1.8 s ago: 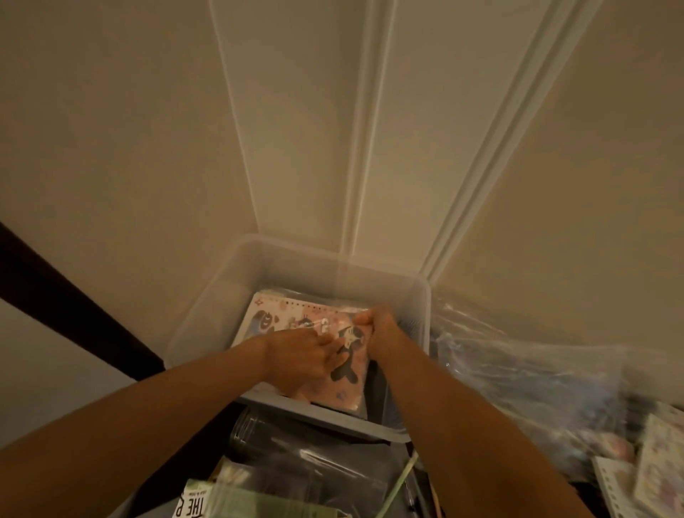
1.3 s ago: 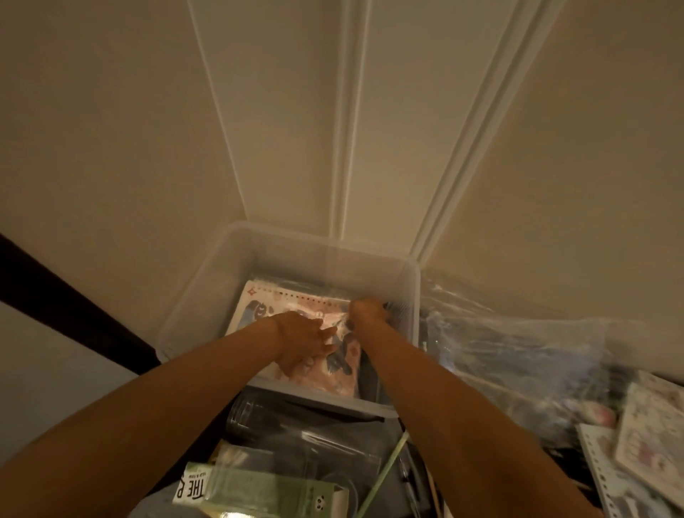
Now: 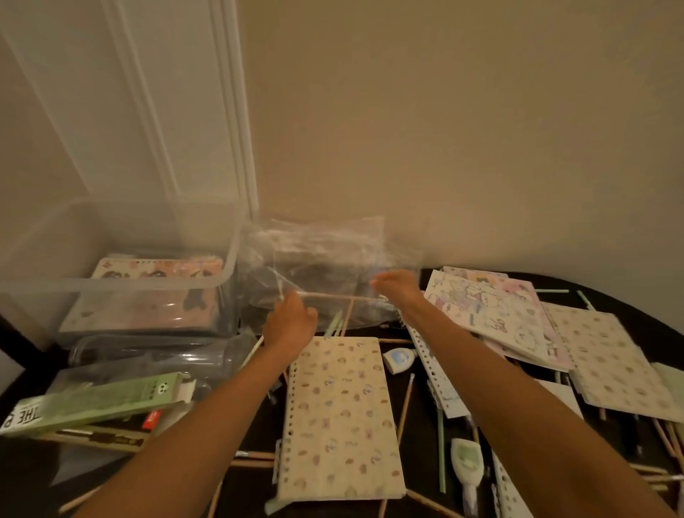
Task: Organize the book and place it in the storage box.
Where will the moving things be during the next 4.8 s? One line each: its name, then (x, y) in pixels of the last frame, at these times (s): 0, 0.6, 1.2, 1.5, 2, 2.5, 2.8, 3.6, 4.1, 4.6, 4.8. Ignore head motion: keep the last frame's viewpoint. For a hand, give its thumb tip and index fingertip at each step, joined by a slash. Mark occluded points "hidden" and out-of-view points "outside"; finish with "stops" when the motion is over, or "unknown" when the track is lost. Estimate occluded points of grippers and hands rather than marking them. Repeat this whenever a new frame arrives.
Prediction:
clear plastic bag: (329, 267) (355, 215) (355, 329) (367, 361) (353, 360) (353, 360) (353, 360) (353, 360) (366, 347) (375, 366) (377, 368)
white pastel cartoon notebook: (489, 313) (489, 313) (489, 313) (489, 313) (480, 305) (484, 288) (495, 305) (456, 451) (447, 407) (433, 393) (427, 412)
left hand: (304, 306)/(294, 301) (371, 341)/(332, 306) (323, 426)/(330, 378) (382, 401)/(382, 342) (440, 311)/(428, 295) (436, 306)/(426, 303) (445, 316)/(450, 327) (336, 437)/(343, 376) (330, 422)/(346, 418) (394, 433)/(393, 431) (400, 446)/(386, 433)
right hand: (373, 285)/(374, 288) (416, 291)/(425, 298) (415, 409)/(404, 408) (482, 385)/(478, 379) (533, 328)/(545, 324) (535, 318)/(538, 300) (563, 353)/(565, 332) (543, 504)/(527, 466) (546, 474)/(540, 462) (478, 448)/(485, 416) (478, 454)/(487, 449)

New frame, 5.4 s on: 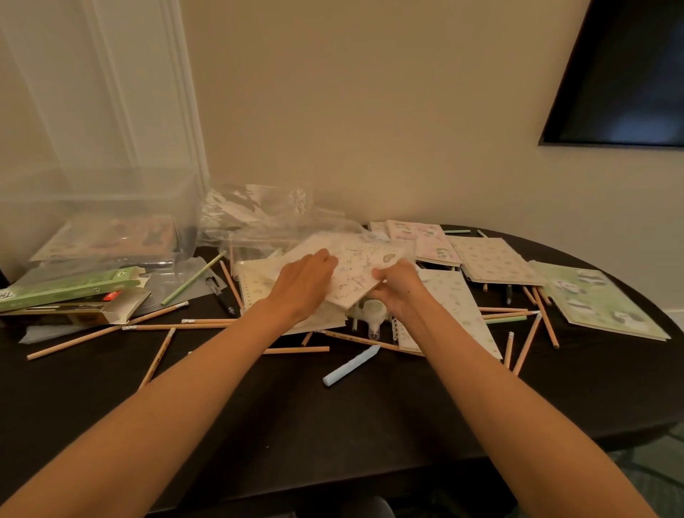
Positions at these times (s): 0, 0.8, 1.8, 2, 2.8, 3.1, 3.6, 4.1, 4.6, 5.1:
clear plastic bag: (315, 262) (304, 272) (293, 292) (293, 292) (293, 292) (293, 292) (293, 292) (297, 290) (293, 278) (292, 275)
white pastel cartoon notebook: (344, 267) (282, 264) (272, 280) stops
pink cartoon notebook: (422, 242) (422, 242) (422, 242) (417, 244) (413, 226) (393, 234) (361, 239) (397, 259) (391, 281) (371, 274)
left hand: (321, 267)/(329, 264) (337, 267)/(333, 276) (359, 230)/(359, 243) (367, 243)/(366, 248) (397, 219)/(398, 214) (361, 213)/(368, 213) (310, 244)/(306, 230) (344, 281)/(327, 259) (294, 280)/(299, 281) (307, 276)/(312, 277)
right hand: (371, 280)/(371, 259) (332, 286)/(322, 272) (434, 272)/(432, 271) (439, 255)/(439, 247) (438, 241)/(453, 235) (426, 236)/(423, 232) (433, 245)/(419, 240) (444, 282)/(437, 273) (454, 295)/(451, 281) (413, 283)/(417, 264)

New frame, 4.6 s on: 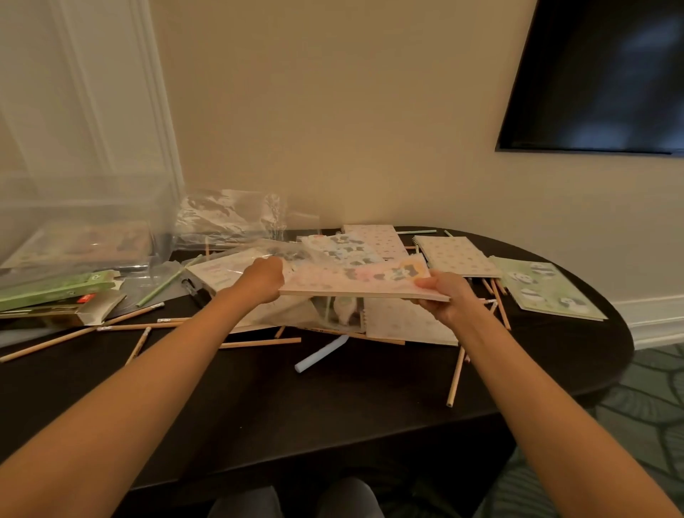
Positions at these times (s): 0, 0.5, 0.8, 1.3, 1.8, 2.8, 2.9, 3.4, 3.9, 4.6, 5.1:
pink cartoon notebook: (361, 278) (340, 271) (281, 282) (262, 258) (255, 266) stops
blue and white cartoon notebook: (342, 251) (342, 251) (342, 251) (342, 251) (342, 251) (347, 255) (346, 250) (373, 203) (324, 243) (359, 304) (347, 278)
left hand: (266, 277)/(272, 278) (279, 272)/(284, 274) (289, 277)/(291, 280) (305, 233)/(303, 253) (293, 275)/(285, 291) (321, 247)/(314, 240) (322, 246)/(318, 242) (340, 212)/(334, 217) (262, 235)/(269, 229) (269, 264)/(268, 269) (253, 279)/(253, 262)
right hand: (414, 285)/(413, 274) (376, 275)/(381, 258) (321, 307)/(313, 298) (290, 284)/(294, 261) (283, 293)/(279, 301) (364, 250)/(376, 252) (367, 245)/(371, 242) (386, 228)/(396, 225) (391, 240)/(385, 240) (403, 284)/(397, 274) (399, 280)/(399, 264)

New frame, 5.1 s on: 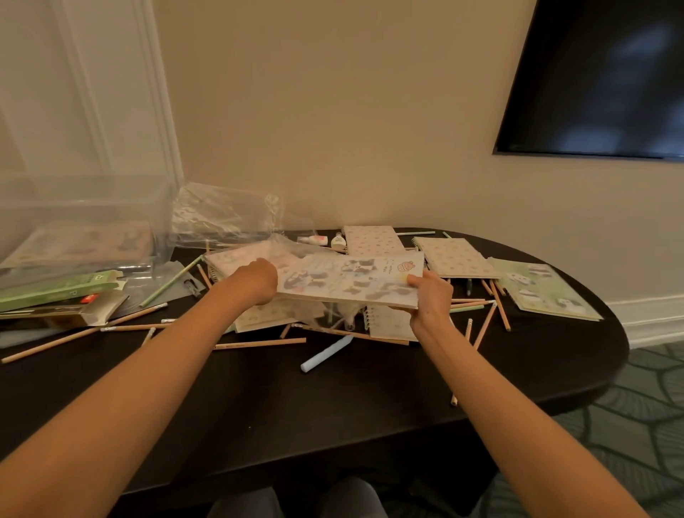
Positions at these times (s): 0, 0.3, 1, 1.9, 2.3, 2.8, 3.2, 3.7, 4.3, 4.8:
blue and white cartoon notebook: (351, 279) (324, 275) (277, 257) (271, 258) stops
green panda notebook: (542, 288) (542, 288) (542, 288) (542, 288) (542, 288) (542, 288) (531, 287) (534, 286) (470, 248) (376, 233)
left hand: (257, 280)/(256, 262) (270, 283)/(267, 250) (303, 243)/(305, 240) (314, 236)/(313, 257) (318, 259)/(318, 264) (400, 233)/(406, 243) (509, 283)/(504, 282) (539, 292)/(535, 283) (454, 244)/(457, 235) (350, 241)/(344, 225)
right hand: (402, 281)/(402, 265) (351, 281)/(360, 274) (302, 282)/(304, 256) (285, 271)/(277, 268) (301, 289)/(299, 291) (421, 250)/(415, 250) (553, 291)/(563, 288) (563, 299)/(576, 303) (497, 254)/(489, 252) (420, 245)/(417, 237)

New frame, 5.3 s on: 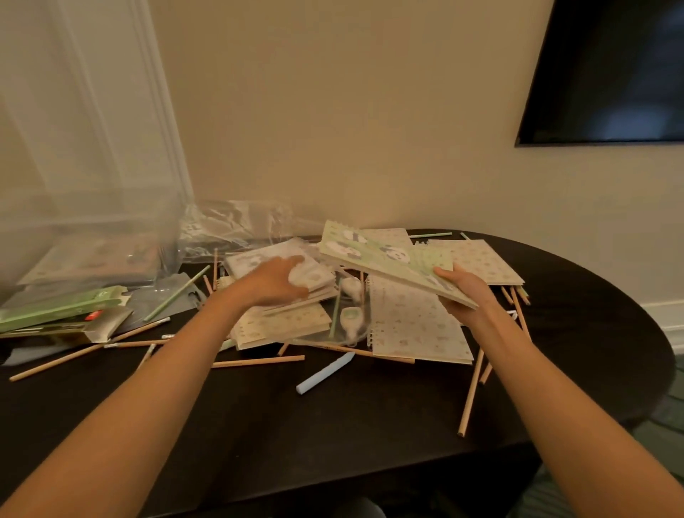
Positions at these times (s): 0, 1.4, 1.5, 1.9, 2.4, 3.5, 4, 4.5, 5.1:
green panda notebook: (390, 262) (293, 287) (293, 285) (275, 260) (268, 260) (271, 270) stops
left hand: (306, 286)/(300, 256) (266, 289)/(258, 297) (278, 278)/(278, 271) (293, 243)/(306, 243) (292, 250)/(300, 259) (263, 310)/(269, 323) (245, 317)/(249, 315) (226, 286)/(229, 294) (239, 279)/(230, 285)
right hand: (428, 272)/(435, 261) (318, 306)/(316, 300) (320, 299)/(322, 293) (305, 282)/(303, 257) (293, 278)/(293, 260) (377, 289)/(324, 288) (360, 301)/(346, 303) (340, 269)/(335, 277) (339, 284)/(339, 275)

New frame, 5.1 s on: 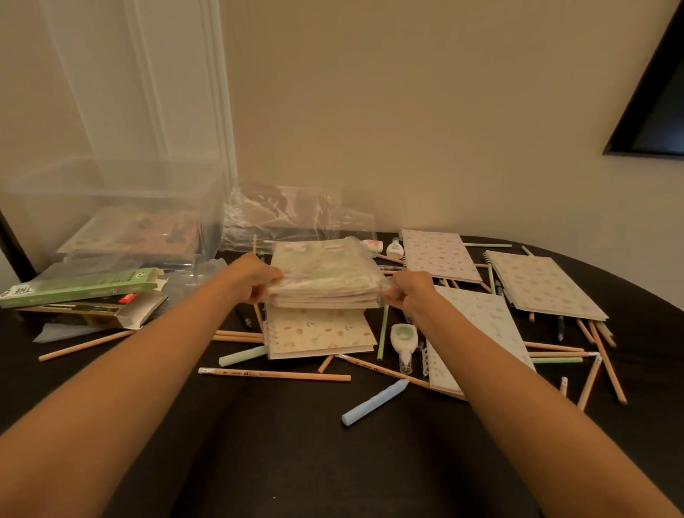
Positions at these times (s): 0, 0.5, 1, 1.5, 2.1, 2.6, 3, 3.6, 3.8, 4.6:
clear plastic bag: (324, 272) (337, 262) (360, 265) (318, 181) (195, 52) (119, 115) (125, 162) (133, 200) (128, 189) (131, 175)
green panda notebook: (323, 267) (337, 256) (359, 257) (323, 187) (202, 69) (122, 120) (126, 163) (133, 201) (129, 190) (132, 173)
left hand: (283, 276)/(274, 281) (290, 257)/(301, 258) (326, 266)/(342, 275) (306, 189)/(314, 166) (188, 135)/(214, 93) (124, 155)/(143, 143) (144, 207)/(171, 174) (162, 222)/(182, 223) (163, 207)/(180, 210) (294, 201)/(297, 208)
right hand: (390, 293)/(390, 282) (395, 282)/(391, 270) (400, 266)/(403, 260) (372, 200)/(379, 199) (267, 100)/(268, 104) (181, 137)/(180, 138) (187, 172)/(177, 173) (198, 201)/(195, 213) (189, 184)/(198, 192) (359, 217)/(360, 224)

